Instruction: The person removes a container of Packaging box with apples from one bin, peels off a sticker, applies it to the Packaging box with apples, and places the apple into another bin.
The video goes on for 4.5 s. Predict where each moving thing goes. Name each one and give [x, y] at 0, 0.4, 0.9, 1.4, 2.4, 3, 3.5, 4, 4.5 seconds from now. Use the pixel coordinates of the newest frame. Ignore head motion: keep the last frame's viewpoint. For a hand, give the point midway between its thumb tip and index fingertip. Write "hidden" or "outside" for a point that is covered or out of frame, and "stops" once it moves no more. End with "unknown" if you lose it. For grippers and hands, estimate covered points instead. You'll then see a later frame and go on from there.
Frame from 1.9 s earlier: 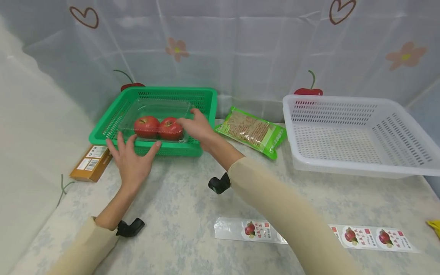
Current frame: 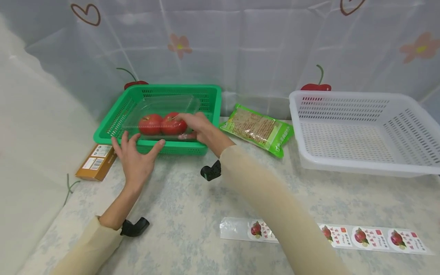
clear plastic box with two red apples: [162, 117] [165, 108] [180, 108] [221, 150] [251, 183] [250, 168] stops
right hand: [182, 119] [185, 111] [212, 115] [267, 158] [293, 193] [288, 176] [292, 206] [251, 228] [253, 230]

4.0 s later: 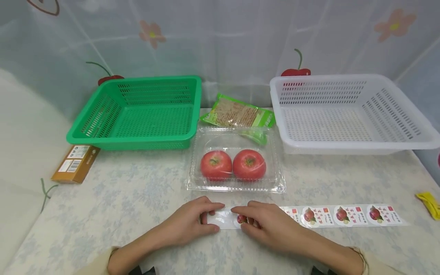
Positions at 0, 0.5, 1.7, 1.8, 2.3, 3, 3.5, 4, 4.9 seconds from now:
white sticker with apple picture: [243, 219] [242, 218] [257, 217] [259, 217] [267, 212] [243, 171] [239, 154] [236, 153] [234, 154]
left hand: [224, 219] [222, 219] [223, 218] [223, 218] [223, 218] [224, 209] [201, 161] stops
right hand: [238, 220] [240, 221] [259, 220] [261, 219] [272, 208] [252, 165] [248, 147] [242, 148] [240, 153]

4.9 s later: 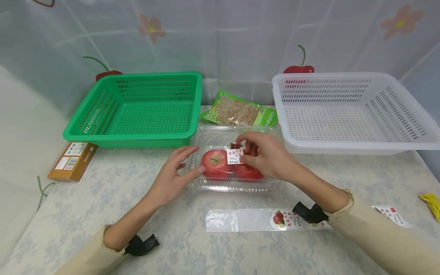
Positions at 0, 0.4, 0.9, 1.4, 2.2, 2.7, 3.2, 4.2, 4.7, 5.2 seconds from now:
right hand: [240, 153] [241, 150] [236, 161] [233, 156] [231, 151] [232, 146] [242, 156] [239, 153] [238, 146] [234, 150]

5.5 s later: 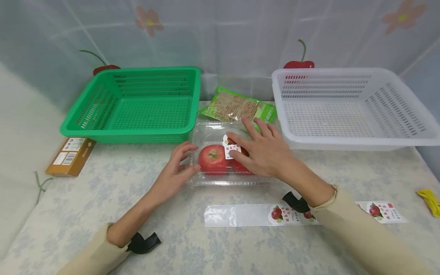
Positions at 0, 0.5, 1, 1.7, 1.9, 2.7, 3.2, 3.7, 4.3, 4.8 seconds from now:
left hand: [200, 157] [200, 157] [201, 157] [200, 157] [200, 156] [201, 157] [231, 165] [231, 169] [230, 170] [230, 173]
right hand: [231, 143] [242, 132] [239, 131] [243, 125] [243, 136] [245, 140] [240, 148] [242, 162] [230, 149] [232, 143]

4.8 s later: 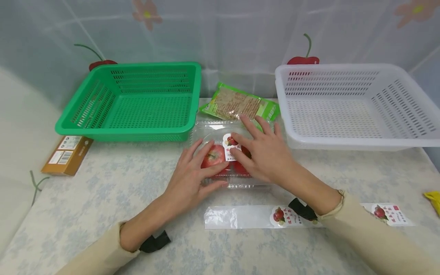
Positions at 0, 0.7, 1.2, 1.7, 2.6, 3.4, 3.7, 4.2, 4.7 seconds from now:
clear plastic box with two red apples: [232, 154] [232, 154] [232, 154] [232, 154] [235, 154] [236, 162] [243, 153] [258, 107] [313, 75]
white sticker with apple picture: [232, 147] [232, 147] [232, 147] [232, 147] [234, 147] [232, 154] [238, 145] [252, 97] [311, 64]
left hand: [230, 174] [229, 173] [227, 172] [205, 160] [206, 157] [191, 165] [190, 159] [207, 118] [264, 82]
right hand: [233, 143] [242, 163] [244, 154] [245, 154] [341, 148] [337, 143] [334, 141] [344, 142] [342, 140]

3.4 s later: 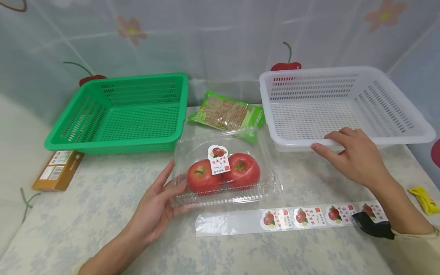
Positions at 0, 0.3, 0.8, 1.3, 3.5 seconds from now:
clear plastic box with two red apples: [223, 167] [228, 159] [240, 114] [290, 81] hidden
white sticker with apple picture: [219, 160] [222, 151] [233, 104] [287, 71] hidden
left hand: [180, 172] [178, 167] [192, 126] [245, 89] unknown

